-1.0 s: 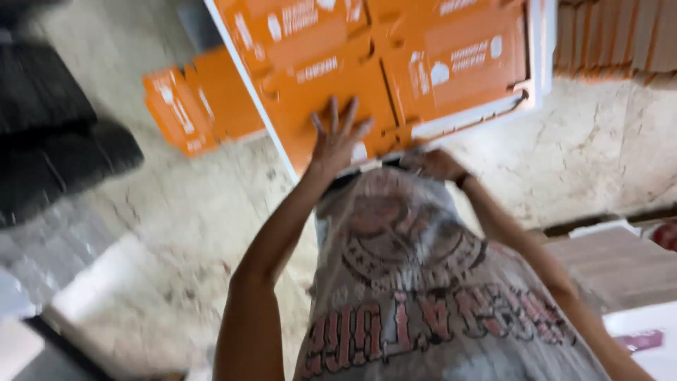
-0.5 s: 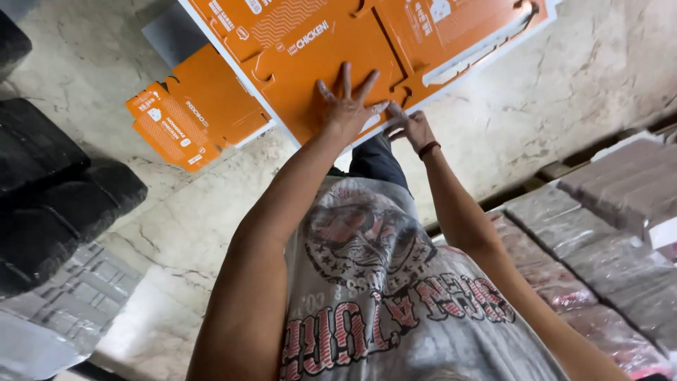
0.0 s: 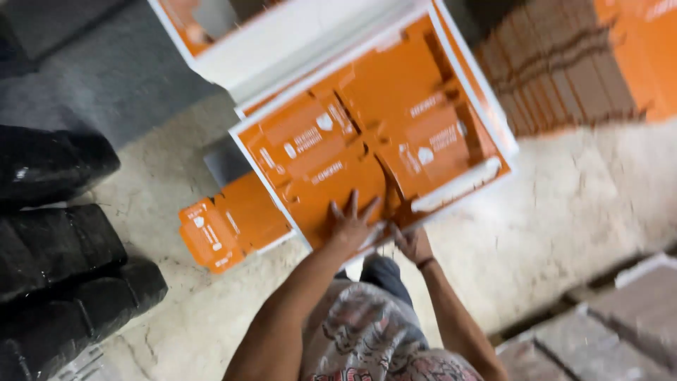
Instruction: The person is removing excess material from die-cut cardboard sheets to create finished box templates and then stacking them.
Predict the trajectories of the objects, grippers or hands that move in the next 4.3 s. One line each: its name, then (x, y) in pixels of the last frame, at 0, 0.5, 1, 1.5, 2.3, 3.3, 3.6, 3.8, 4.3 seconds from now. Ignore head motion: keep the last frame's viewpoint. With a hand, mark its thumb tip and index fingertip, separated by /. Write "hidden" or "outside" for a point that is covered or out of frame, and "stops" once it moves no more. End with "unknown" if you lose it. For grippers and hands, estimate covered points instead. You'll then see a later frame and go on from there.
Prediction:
white-edged orange cardboard sheet frame: (367, 146) (370, 133) (365, 159) (349, 190) (343, 188) (371, 156) (370, 149) (380, 150) (372, 143)
left hand: (376, 235)/(385, 219) (370, 228)/(384, 214) (338, 247)/(366, 227) (322, 249)/(359, 230) (321, 238)/(358, 229) (310, 224)/(282, 191) (307, 224)/(281, 193) (300, 222)/(281, 194) (298, 214)/(283, 183)
right hand: (394, 226)/(397, 241) (387, 221)/(382, 239) (353, 247)/(359, 251) (336, 256)/(335, 262) (327, 258)/(320, 270) (446, 230)/(449, 232) (508, 160)/(520, 167) (516, 147)/(526, 146) (478, 109)/(461, 76)

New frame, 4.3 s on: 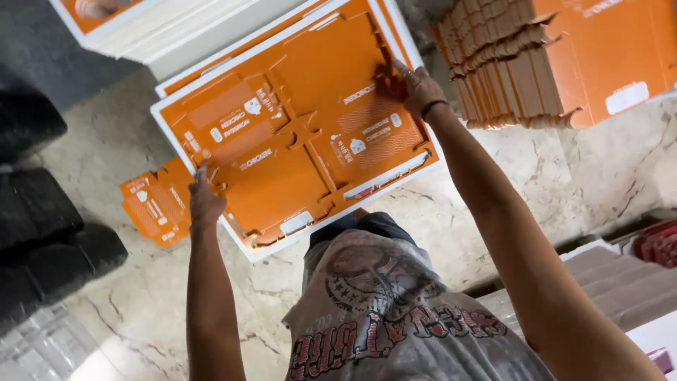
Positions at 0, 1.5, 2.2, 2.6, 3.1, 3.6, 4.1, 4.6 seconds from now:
white-edged orange cardboard sheet frame: (297, 129) (334, 110) (305, 55) outside outside outside outside outside
bunch of orange box templates: (254, 159) (254, 159) (254, 159) (254, 159) (254, 159) (254, 159) (254, 159) (280, 143)
left hand: (218, 199)/(203, 166) (232, 188)/(220, 161) (166, 160)/(145, 127) outside outside outside outside (273, 170)/(238, 167)
right hand: (411, 99)/(396, 61) (460, 48)/(436, 30) outside outside outside outside outside (329, 149)/(326, 107)

